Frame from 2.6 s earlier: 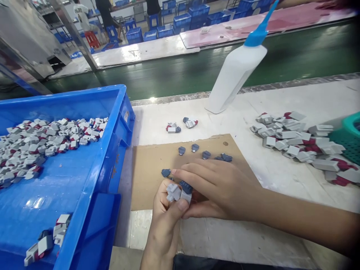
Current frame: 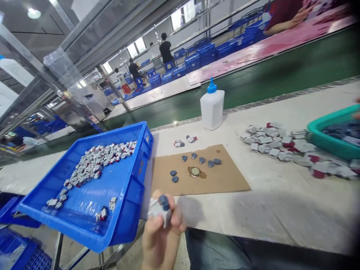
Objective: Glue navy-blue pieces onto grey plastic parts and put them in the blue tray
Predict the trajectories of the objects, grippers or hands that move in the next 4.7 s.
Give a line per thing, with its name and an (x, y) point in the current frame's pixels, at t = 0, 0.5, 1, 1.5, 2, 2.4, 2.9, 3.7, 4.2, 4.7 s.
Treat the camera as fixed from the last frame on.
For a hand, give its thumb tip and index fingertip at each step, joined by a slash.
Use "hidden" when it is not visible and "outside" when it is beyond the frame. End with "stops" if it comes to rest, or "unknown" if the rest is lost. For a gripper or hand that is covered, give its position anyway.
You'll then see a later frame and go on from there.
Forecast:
grey plastic part with red tip: (159, 212) (100, 202) hidden hidden hidden hidden hidden hidden hidden hidden
grey plastic part with red tip: hidden hidden hidden (274, 154) (183, 176) (176, 177) (178, 178) (173, 177) (174, 179) (178, 182)
navy-blue plastic piece: hidden hidden hidden hidden (233, 165) (195, 168) (193, 173) (179, 173) (179, 174) (181, 177)
left hand: (156, 212)/(157, 199) (102, 204)/(100, 201) unknown

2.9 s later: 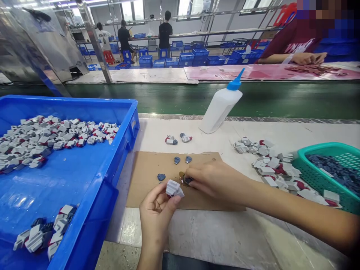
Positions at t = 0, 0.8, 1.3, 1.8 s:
navy-blue plastic piece: (187, 180) (182, 186) (181, 187) (183, 192)
left hand: (180, 193)/(168, 182) (177, 191)/(167, 179) (174, 191)/(165, 178) (181, 200)/(170, 189)
right hand: (195, 180)/(195, 181) (187, 191)/(183, 186) (187, 191)/(182, 188) (186, 197)/(184, 197)

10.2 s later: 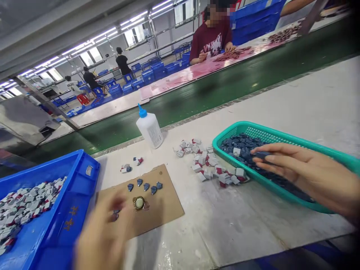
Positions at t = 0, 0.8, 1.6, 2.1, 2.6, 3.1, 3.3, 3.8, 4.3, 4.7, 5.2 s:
grey plastic part with red tip: hidden hidden (93, 252) (101, 221) (102, 220) (94, 224) (96, 225) (100, 223) (101, 224) (102, 224) (104, 225)
navy-blue plastic piece: (261, 155) (232, 198) (139, 206) (130, 205) (130, 203) (134, 201) (133, 203) (110, 206) (103, 217) (103, 218) (106, 219)
left hand: (151, 192)/(149, 187) (192, 163)/(190, 154) (84, 244)/(92, 243) (94, 220)/(99, 210) (98, 222)/(101, 215) (92, 226)/(98, 218) (96, 224)/(102, 219) (102, 222)/(104, 217) (103, 223)/(106, 218) (103, 225)/(107, 221) (104, 228)/(106, 226)
right hand: (261, 155)/(255, 151) (232, 201)/(225, 191) (134, 202)/(141, 206) (126, 207)/(128, 204) (132, 202)/(130, 200) (136, 200)/(139, 202) (136, 200)/(138, 203) (109, 208)/(113, 205) (101, 220)/(106, 215) (103, 221)/(106, 219) (102, 226)/(109, 221)

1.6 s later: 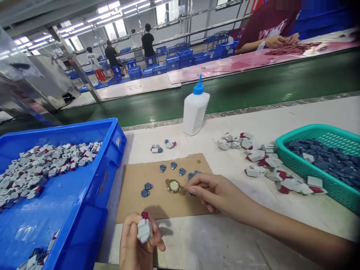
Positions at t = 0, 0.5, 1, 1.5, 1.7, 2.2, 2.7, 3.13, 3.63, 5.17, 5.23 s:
grey plastic part with red tip: (145, 228) (143, 197) (145, 196) (135, 198) (139, 200) (142, 199) (144, 200) (146, 200) (147, 201) hidden hidden
navy-blue plastic piece: (191, 192) (176, 189) (172, 186) (171, 185) (169, 187) (158, 184) (152, 193) (152, 195) (154, 197) hidden hidden
left hand: (136, 217)/(140, 217) (138, 194)/(138, 185) (144, 197)/(142, 190) (136, 200)/(137, 192) (142, 198)/(142, 194) (146, 198)/(144, 193) (149, 200)/(147, 195) (151, 202)/(149, 198) (153, 205)/(148, 203) unknown
right hand: (188, 186)/(189, 192) (174, 190)/(170, 187) (177, 186)/(172, 183) (175, 184)/(177, 187) (174, 185)/(176, 188) (158, 186)/(160, 184) (152, 197)/(154, 192) (154, 198)/(155, 196) (153, 204)/(156, 200) unknown

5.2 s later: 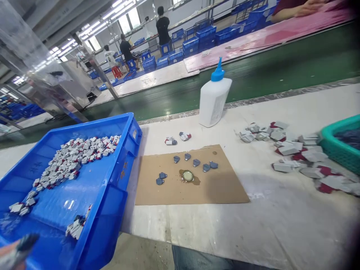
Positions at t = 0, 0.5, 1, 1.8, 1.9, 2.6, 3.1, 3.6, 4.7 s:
grey plastic part with red tip: hidden hidden hidden (249, 182) (227, 190) (160, 190) (157, 185) (160, 186) (162, 185)
navy-blue plastic piece: hidden hidden hidden hidden outside (204, 172) (197, 178) (200, 181) (186, 176)

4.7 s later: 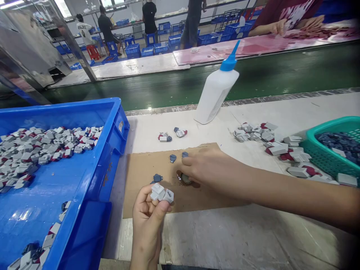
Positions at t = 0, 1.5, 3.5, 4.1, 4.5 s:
grey plastic part with red tip: (161, 194) (171, 202) hidden hidden hidden
navy-blue plastic piece: (185, 178) (183, 202) hidden hidden hidden
grey plastic part with red tip: hidden hidden hidden (330, 169) outside
navy-blue plastic piece: hidden hidden hidden outside (341, 167)
left hand: (166, 198)/(159, 186) (181, 207)/(167, 195) (272, 173)/(239, 145) outside/(320, 165) outside/(270, 243)
right hand: (194, 173)/(192, 176) (187, 205)/(193, 205) outside outside (342, 170)/(311, 161)

